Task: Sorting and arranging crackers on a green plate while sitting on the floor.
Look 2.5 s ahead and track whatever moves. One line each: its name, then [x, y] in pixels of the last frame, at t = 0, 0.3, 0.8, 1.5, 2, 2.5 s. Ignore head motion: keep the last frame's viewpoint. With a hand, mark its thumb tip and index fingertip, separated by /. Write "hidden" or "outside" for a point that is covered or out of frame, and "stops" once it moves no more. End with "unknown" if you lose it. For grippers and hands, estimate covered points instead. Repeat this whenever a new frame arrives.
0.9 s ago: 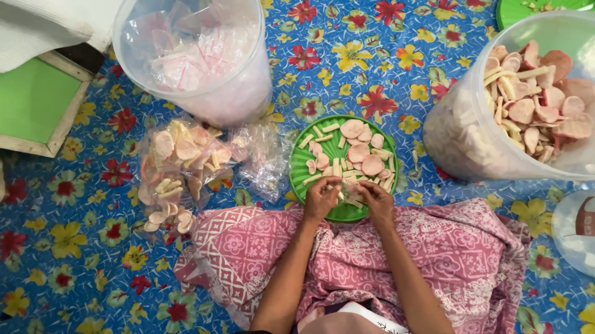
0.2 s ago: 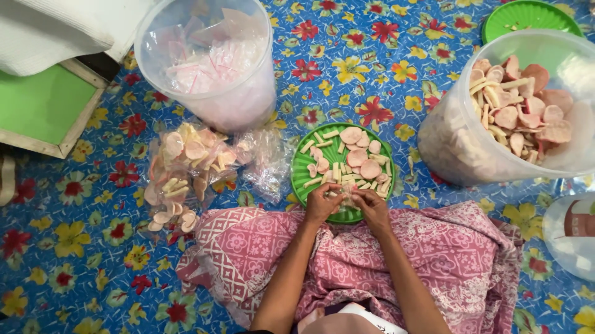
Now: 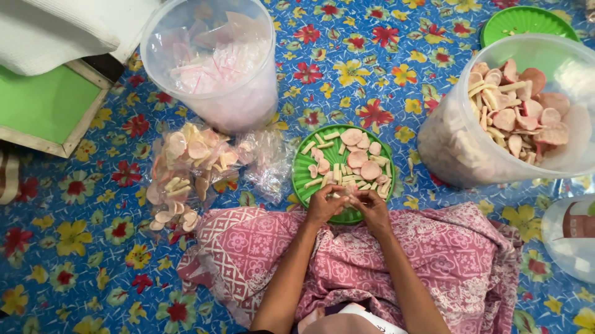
left hand: [346, 196]/[343, 185] [345, 201]/[343, 185] [347, 198]/[345, 191] [344, 190]/[342, 187] [346, 193]/[344, 190] [341, 196]/[339, 199]
right hand: [348, 200]/[352, 192] [351, 199]/[358, 197] [351, 197]/[357, 191] [347, 196]/[356, 182] [346, 194]/[348, 190] [346, 202]/[350, 205]

